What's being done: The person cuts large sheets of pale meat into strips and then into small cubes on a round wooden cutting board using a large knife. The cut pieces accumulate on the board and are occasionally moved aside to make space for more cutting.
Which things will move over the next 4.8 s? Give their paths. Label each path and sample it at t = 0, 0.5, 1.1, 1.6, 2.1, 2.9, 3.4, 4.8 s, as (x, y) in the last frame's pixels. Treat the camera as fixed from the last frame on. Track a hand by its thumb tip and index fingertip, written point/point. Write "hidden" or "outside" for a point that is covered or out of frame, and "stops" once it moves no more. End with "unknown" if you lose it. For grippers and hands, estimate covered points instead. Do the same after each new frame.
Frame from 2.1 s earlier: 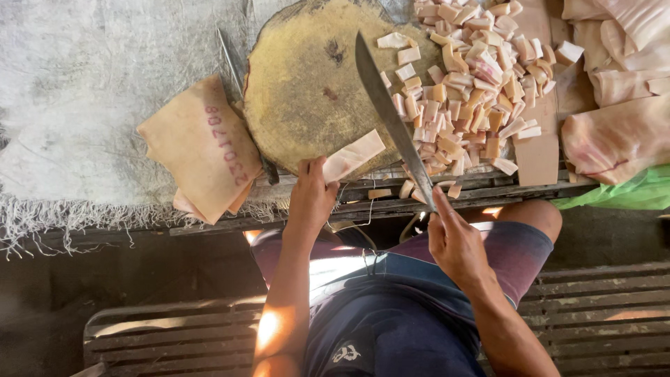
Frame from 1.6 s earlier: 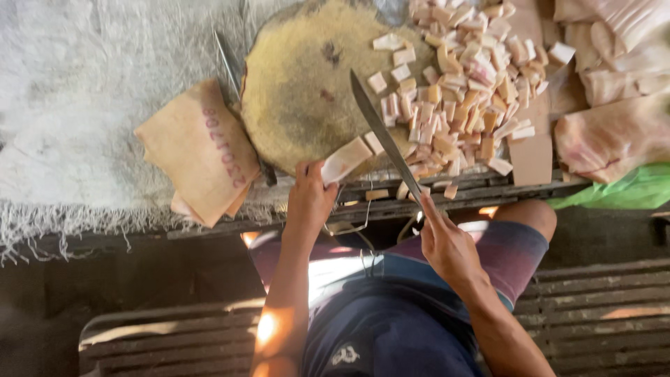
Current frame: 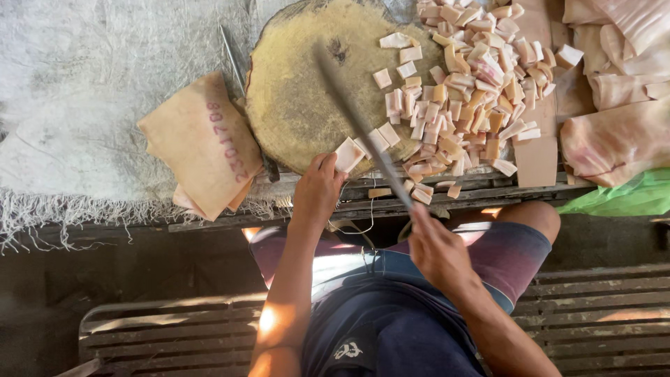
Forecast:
large machete knife: (372, 145) (389, 140) (503, 173) (567, 176) (563, 164) (561, 163) (562, 163) (405, 161)
short pale meat strip: (347, 157) (344, 158) (412, 127) hidden hidden hidden hidden hidden
left hand: (344, 174)/(333, 157) (346, 176)/(327, 152) (420, 147)/(411, 113) (424, 36)/(424, 27) (429, 11)/outside (460, 13)/(462, 10) (473, 26)/(489, 26) (358, 145)/(354, 137)
right hand: (410, 232)/(413, 198) (417, 238)/(429, 212) (483, 250)/(514, 222) (541, 230)/(561, 204) (540, 222)/(556, 195) (542, 214)/(554, 188) (541, 216)/(553, 190) (432, 231)/(438, 196)

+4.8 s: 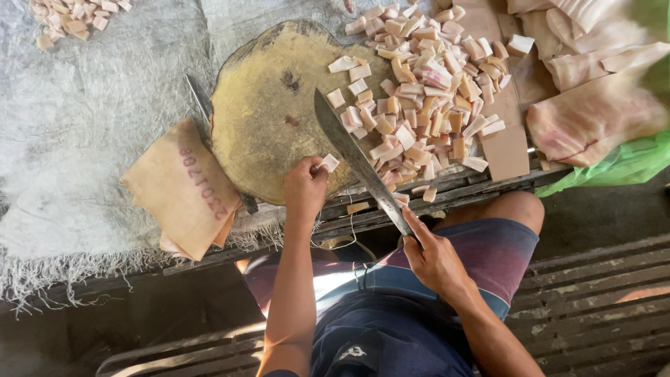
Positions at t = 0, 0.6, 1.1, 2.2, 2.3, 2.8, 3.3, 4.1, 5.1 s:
large machete knife: (368, 176) (350, 179) (354, 162) (471, 157) (476, 162) (527, 168) (528, 164) (334, 175) (320, 169)
pork skin sheet stamped 2301708: (182, 188) (182, 188) (182, 188) (182, 188) (182, 188) (182, 188) (182, 188) (182, 188) (156, 184)
left hand: (323, 167)/(319, 160) (320, 168)/(315, 163) (317, 174)/(311, 164) (381, 161)/(349, 120) (372, 143)/(337, 109) (388, 111)/(383, 83) (376, 138)/(373, 118) (264, 198)/(258, 177) (140, 190)/(115, 174)
right hand: (406, 241)/(406, 205) (396, 242)/(390, 207) (402, 238)/(394, 208) (469, 228)/(494, 198) (475, 234)/(496, 204) (512, 227)/(518, 197) (511, 226)/(517, 195) (362, 230)/(357, 196) (347, 223)/(341, 193)

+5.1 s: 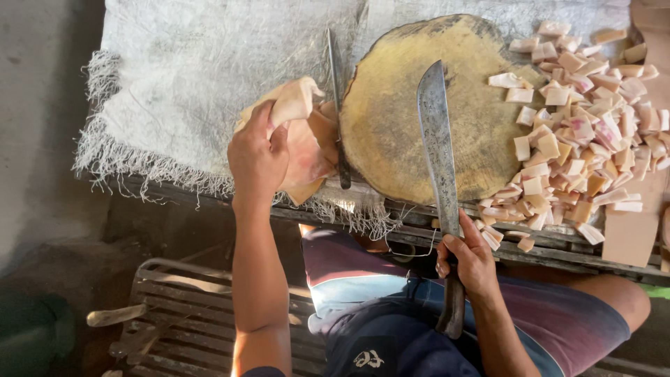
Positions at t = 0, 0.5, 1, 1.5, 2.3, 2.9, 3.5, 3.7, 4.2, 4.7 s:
large machete knife: (442, 173) (551, 185) (605, 201) (602, 198) (596, 199) (592, 199) (587, 206) (586, 204) (576, 210) (579, 203)
pork skin sheet stamped 2301708: (281, 120) (479, 130) (488, 136) (483, 138) (487, 155) (489, 155) (493, 157) (492, 155) (492, 167) (524, 173)
left hand: (285, 124)/(274, 99) (467, 166)/(495, 153) (526, 176)/(509, 133) (523, 112)/(496, 62) (529, 156)/(509, 108) (534, 183)/(537, 136) (468, 232)/(484, 177) (470, 208)/(488, 182) (435, 219)/(456, 182) (490, 194)/(499, 171)
right hand: (447, 237)/(449, 205) (524, 254)/(542, 221) (565, 266)/(587, 237) (563, 265)/(582, 237) (559, 263)/(576, 236) (559, 261)/(574, 235) (554, 266)/(568, 237) (553, 266)/(568, 238) (546, 269)/(562, 240) (546, 264)/(564, 234)

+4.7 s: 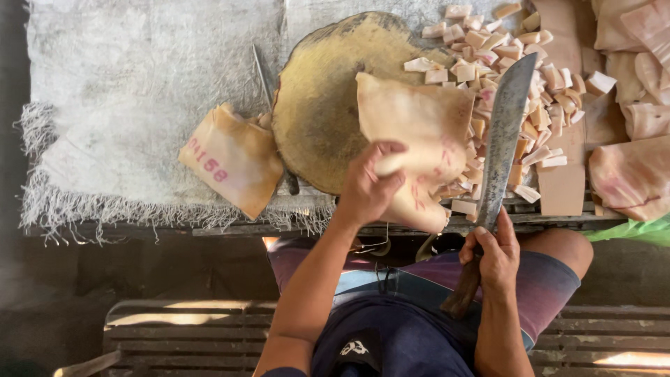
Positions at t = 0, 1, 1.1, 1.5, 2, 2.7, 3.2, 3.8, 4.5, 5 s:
large machete knife: (496, 168) (403, 145) (399, 146) (403, 149) (420, 158) (442, 152) (449, 158) (446, 159) (464, 163) (450, 164)
pork skin sheet stamped 2301708: (412, 149) (122, 169) (109, 177) (121, 176) stops
pork skin sheet stamped 04158: (231, 159) (231, 159) (231, 159) (231, 159) (212, 147) (167, 36) (218, 106) stops
long pale meat sheet: hidden hidden hidden hidden hidden hidden hidden (213, 124) (354, 112) (362, 121)
left hand: (404, 174)/(406, 151) (151, 159)/(108, 147) (204, 168)/(164, 155) (268, 200)/(238, 163) (219, 160)/(210, 147) outside (248, 109)/(210, 89) (192, 92)/(192, 96) (301, 158)/(300, 146) (345, 111)/(314, 88)
right hand: (480, 230)/(491, 199) (408, 208)/(411, 175) (404, 210)/(406, 176) (407, 211)/(412, 178) (418, 220)/(424, 188) (434, 219)/(445, 187) (438, 222)/(444, 193) (437, 224)/(444, 193) (454, 228)/(463, 197) (447, 228)/(460, 193)

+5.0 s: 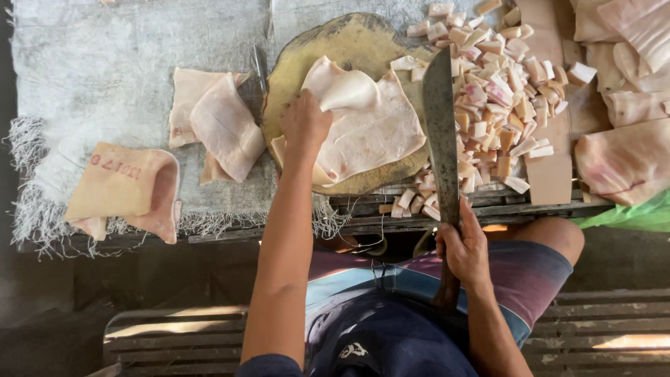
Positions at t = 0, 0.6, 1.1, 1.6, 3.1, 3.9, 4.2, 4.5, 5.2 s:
large machete knife: (445, 162) (417, 162) (353, 167) (339, 173) (356, 196) (361, 187) (420, 178) (471, 170) (420, 155)
long pale meat sheet: (356, 124) (317, 150) (331, 147) (342, 146) (362, 129) (364, 130) (356, 132) (360, 136) (365, 129)
folded pale meat offcut: hidden hidden hidden hidden (282, 184) (240, 164) (231, 180) stops
left hand: (338, 115)/(306, 92) (221, 196)/(226, 196) (311, 167)/(272, 134) (287, 165)/(279, 166) (270, 163)/(269, 166) (237, 146)/(219, 132) (341, 152)/(335, 144) (396, 128)/(390, 123) (341, 153)/(322, 149)
right hand: (445, 225)/(456, 190) (434, 223)/(444, 190) (385, 233)/(385, 198) (372, 234)/(368, 202) (408, 269)/(397, 236) (402, 250)/(400, 215) (438, 247)/(449, 214) (466, 246)/(489, 214) (446, 228)/(450, 195)

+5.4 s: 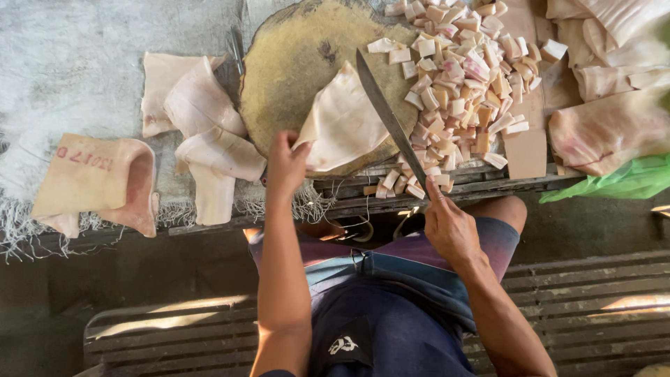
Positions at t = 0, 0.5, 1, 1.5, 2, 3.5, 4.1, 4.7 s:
large machete knife: (398, 136) (375, 144) (398, 117) (376, 160) (358, 142) (389, 132) (416, 111) (374, 148)
long pale meat sheet: (343, 120) (321, 131) (323, 132) (325, 149) (317, 155) (352, 127) (338, 137) (335, 136)
left hand: (311, 142)/(300, 140) (302, 159)/(286, 158) (301, 167)/(287, 161) (306, 179)/(297, 171) (301, 185)/(294, 176) (323, 157)/(314, 144) (322, 160)/(311, 151) (325, 164)/(320, 159)
right hand: (432, 208)/(432, 174) (415, 215)/(411, 184) (436, 212)/(439, 180) (417, 230)/(413, 195) (404, 216)/(402, 184) (419, 213)/(423, 179) (441, 221)/(451, 191) (408, 220)/(407, 186)

